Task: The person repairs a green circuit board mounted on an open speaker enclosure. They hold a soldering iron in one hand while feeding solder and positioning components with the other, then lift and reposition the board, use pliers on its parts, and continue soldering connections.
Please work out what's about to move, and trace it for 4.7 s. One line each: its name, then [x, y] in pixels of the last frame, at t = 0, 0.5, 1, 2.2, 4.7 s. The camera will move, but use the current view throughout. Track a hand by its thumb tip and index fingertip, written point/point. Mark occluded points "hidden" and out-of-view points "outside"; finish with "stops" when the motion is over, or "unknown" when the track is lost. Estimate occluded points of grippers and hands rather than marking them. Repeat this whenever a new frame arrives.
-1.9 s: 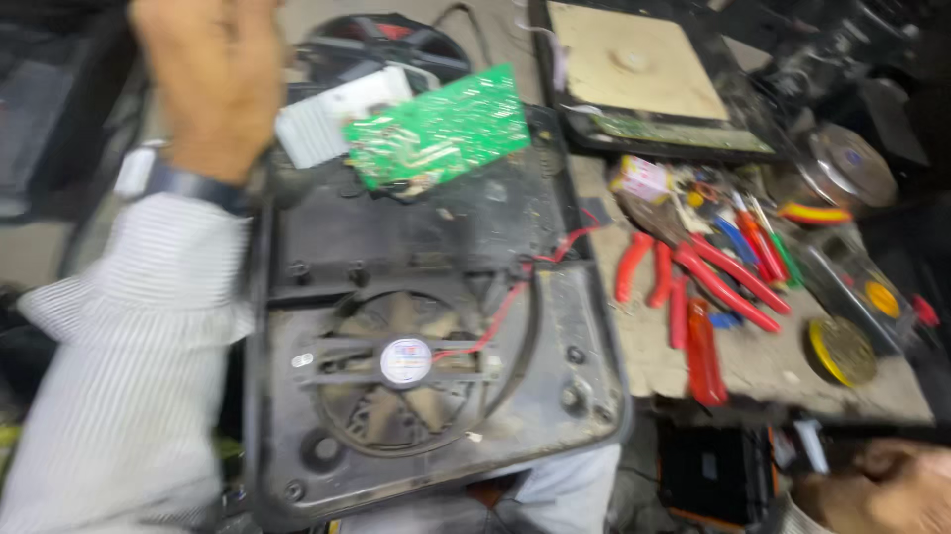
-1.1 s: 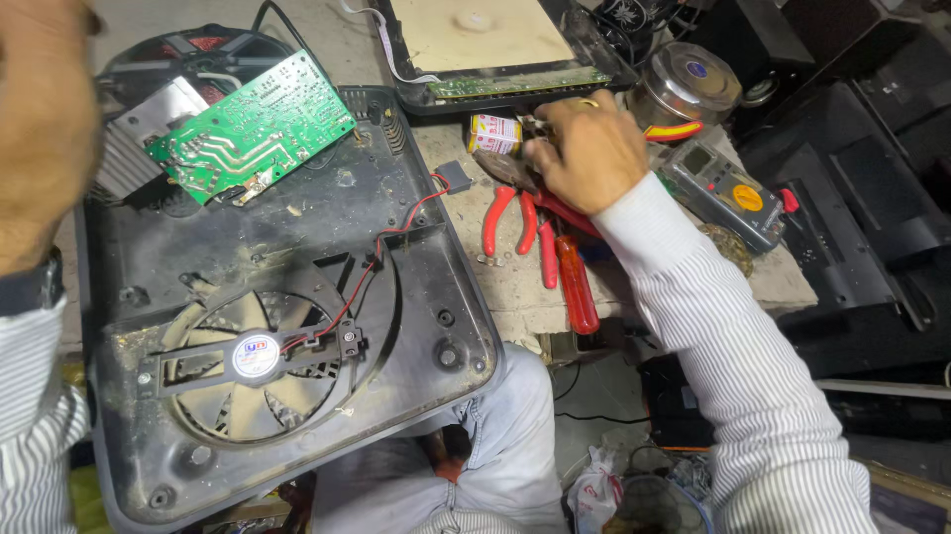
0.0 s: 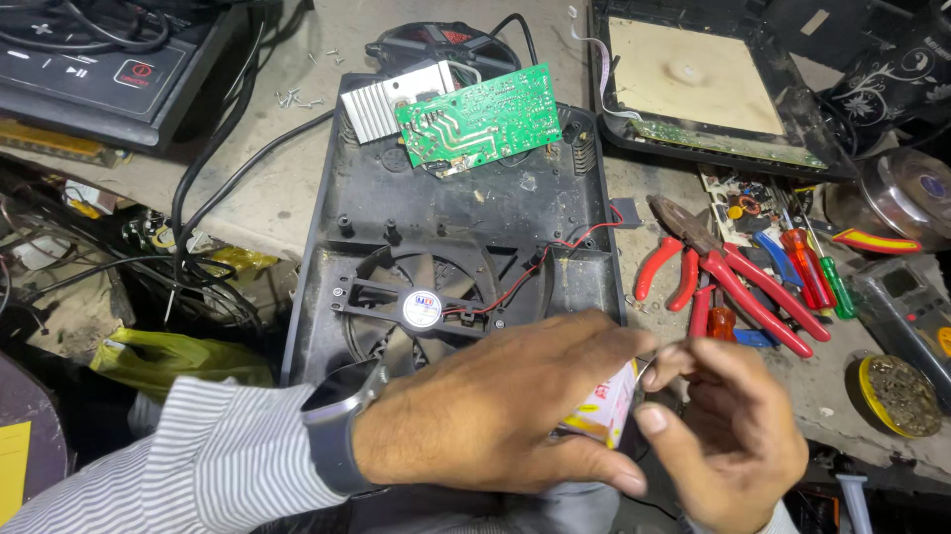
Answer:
small white, pink and yellow solder wire box: [602, 406] [586, 392] hidden hidden hidden
round yellow flux tin: [899, 396] [899, 396] [899, 396] [835, 431] [873, 408]
soldering iron with grey-blue handle: [853, 495] [853, 495] [853, 495] [853, 495] outside
left hand: [621, 496]/[653, 344] [575, 440]/[626, 328] [584, 423]/[577, 372] [908, 432]/[885, 415] [443, 180]/[425, 171]
right hand: [649, 409]/[687, 353] [632, 402]/[633, 360] [620, 388]/[620, 376] [817, 439]/outside outside

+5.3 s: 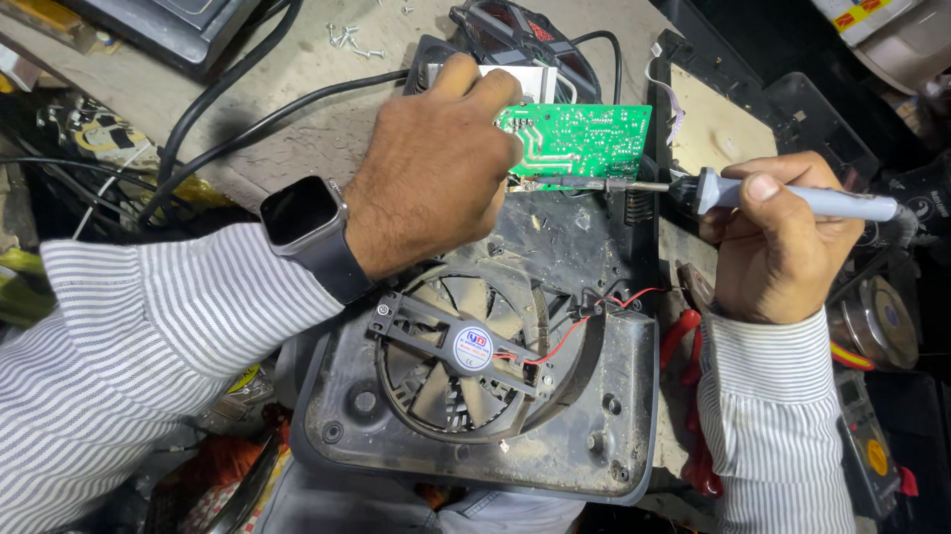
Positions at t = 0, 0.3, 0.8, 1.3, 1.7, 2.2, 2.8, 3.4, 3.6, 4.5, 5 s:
soldering iron with grey-blue handle: [728, 193] [711, 193] [696, 193] [694, 195] [693, 199] [703, 192] [692, 191] [688, 188] [689, 187] [693, 199] [694, 176]
right hand: [764, 184]/[743, 188] [746, 188]/[728, 191] [726, 188]/[717, 193] [719, 195]/[720, 197] [713, 199]/[721, 198] [732, 187]/[733, 193] [716, 188]/[719, 191] [713, 184]/[711, 189] [724, 184]/[720, 185] [710, 200]/[714, 192] [718, 174]/[723, 160]

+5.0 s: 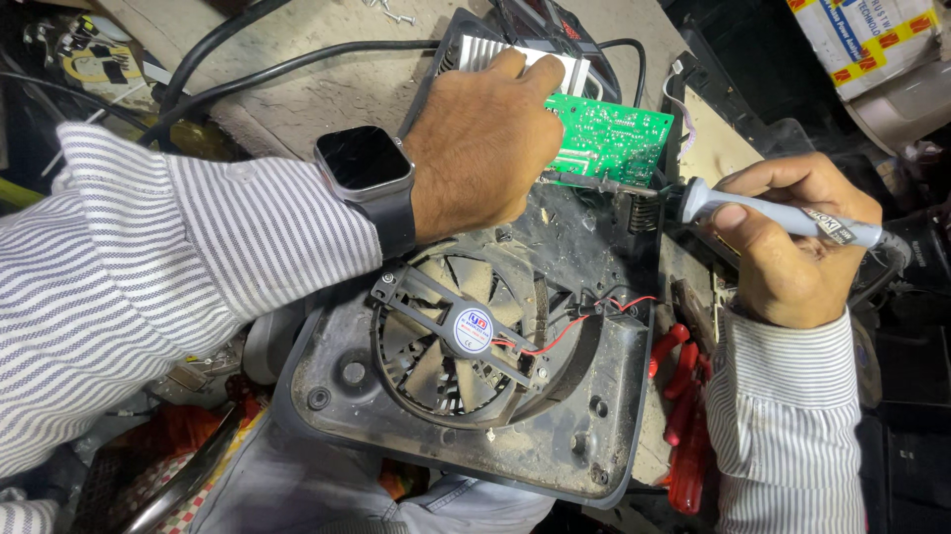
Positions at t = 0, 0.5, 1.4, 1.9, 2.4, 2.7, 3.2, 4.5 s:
soldering iron with grey-blue handle: [718, 205] [720, 196] [745, 199] [724, 191] [725, 180] [738, 175] [727, 175] [665, 292]
left hand: [516, 164]/[513, 153] [516, 165]/[515, 154] [520, 176]/[518, 157] [526, 177]/[521, 158] [525, 176]/[520, 162] [525, 176]/[518, 160] [527, 176]/[525, 163] [565, 81]/[575, 71]
right hand: [737, 206]/[743, 193] [735, 193]/[744, 188] [769, 194]/[772, 195] [747, 182]/[749, 175] [749, 173]/[747, 180] [772, 165]/[766, 168] [756, 164]/[752, 168] [676, 287]/[688, 272]

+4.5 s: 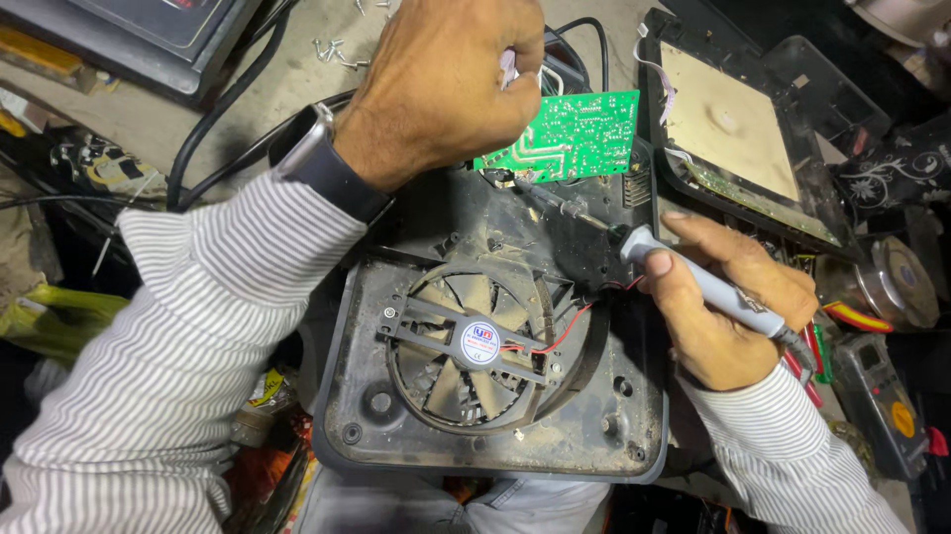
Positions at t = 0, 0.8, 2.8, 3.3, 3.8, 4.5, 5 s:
small white, pink and yellow solder wire box: [508, 68] hidden hidden hidden hidden [433, 115] [458, 116]
soldering iron with grey-blue handle: [655, 257] [636, 279] [673, 282] [667, 284] [630, 297] [634, 293] [664, 270]
left hand: [510, 77]/[517, 65] [488, 176]/[495, 169] unknown
right hand: [664, 250]/[675, 232] [620, 288]/[649, 259] [659, 288]/[684, 273] [647, 289]/[675, 274] [616, 302]/[647, 275] [620, 297]/[654, 274] [656, 289]/[675, 259]

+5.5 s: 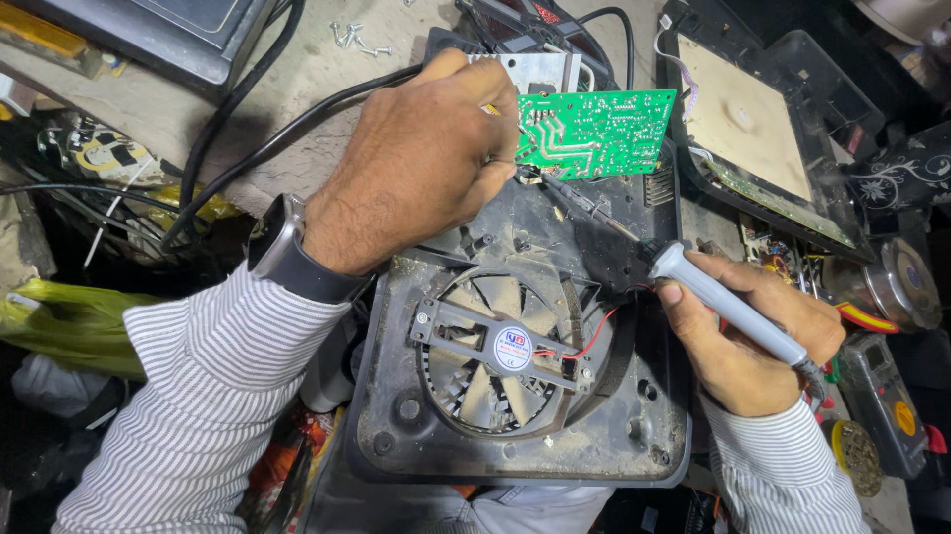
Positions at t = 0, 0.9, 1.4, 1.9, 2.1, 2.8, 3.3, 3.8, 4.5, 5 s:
small white, pink and yellow solder wire box: [489, 110] [447, 76] [421, 55] [419, 64] [422, 72] stops
soldering iron with grey-blue handle: [685, 273] [668, 286] [670, 292] [669, 298] [672, 301] [676, 304] [654, 318] [654, 314] [660, 311] [714, 308]
left hand: [497, 163]/[488, 155] [510, 173]/[496, 160] [477, 59]/[451, 53] [451, 81]/[455, 35] [453, 87]/[463, 43] [454, 93]/[464, 55] [450, 93]/[464, 51] [452, 92]/[467, 45] [453, 93]/[462, 56] [451, 96]/[461, 52]
right hand: [674, 287]/[698, 262] [651, 296]/[684, 266] [651, 299]/[685, 272] [652, 303]/[689, 276] [654, 307]/[690, 280] [660, 304]/[694, 281] [640, 316]/[672, 298] [640, 313]/[672, 296] [644, 313]/[677, 292] [689, 300]/[735, 291]

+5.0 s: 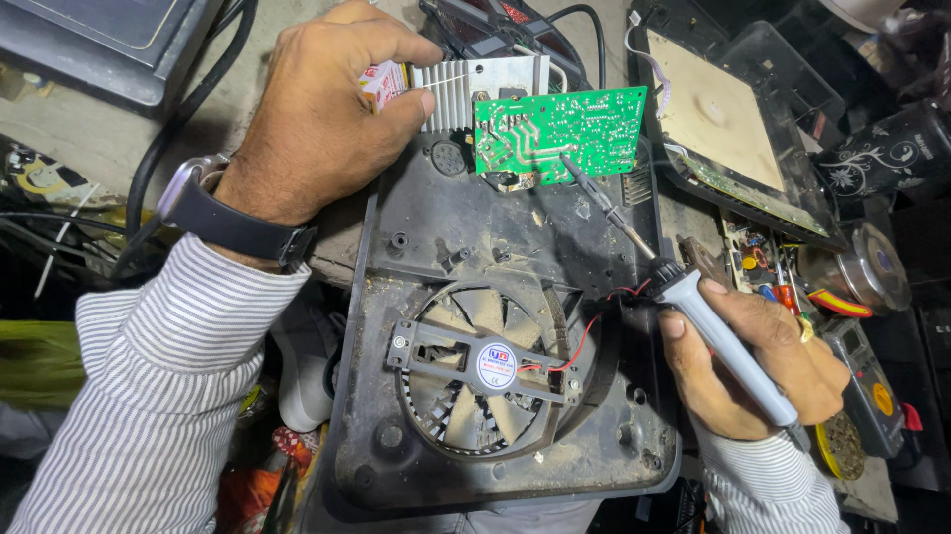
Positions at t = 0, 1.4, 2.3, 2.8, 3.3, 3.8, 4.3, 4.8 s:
small white, pink and yellow solder wire box: [383, 85] [390, 50] [385, 61] [388, 63] [385, 65] [387, 66] [390, 65] [405, 103]
soldering iron with grey-blue handle: [694, 309] [694, 296] [686, 296] [668, 305] [682, 296] [692, 284] [670, 286] [674, 281]
green circuit board with heatsink: [557, 136] [567, 97] [561, 106] [560, 114] [559, 112] [554, 122] [553, 132] [587, 135]
left hand: [415, 102]/[423, 56] [447, 91]/[431, 17] [443, 105]/[419, 30] [443, 111]/[424, 35] [436, 112]/[418, 37] [435, 117]/[421, 38] [445, 131]/[428, 28] [435, 172]/[434, 153]
right hand: [669, 301]/[714, 290] [673, 302]/[712, 274] [665, 310]/[702, 273] [648, 315]/[686, 286] [663, 310]/[699, 273] [678, 302]/[700, 262] [655, 303]/[680, 264] [658, 299]/[685, 258]

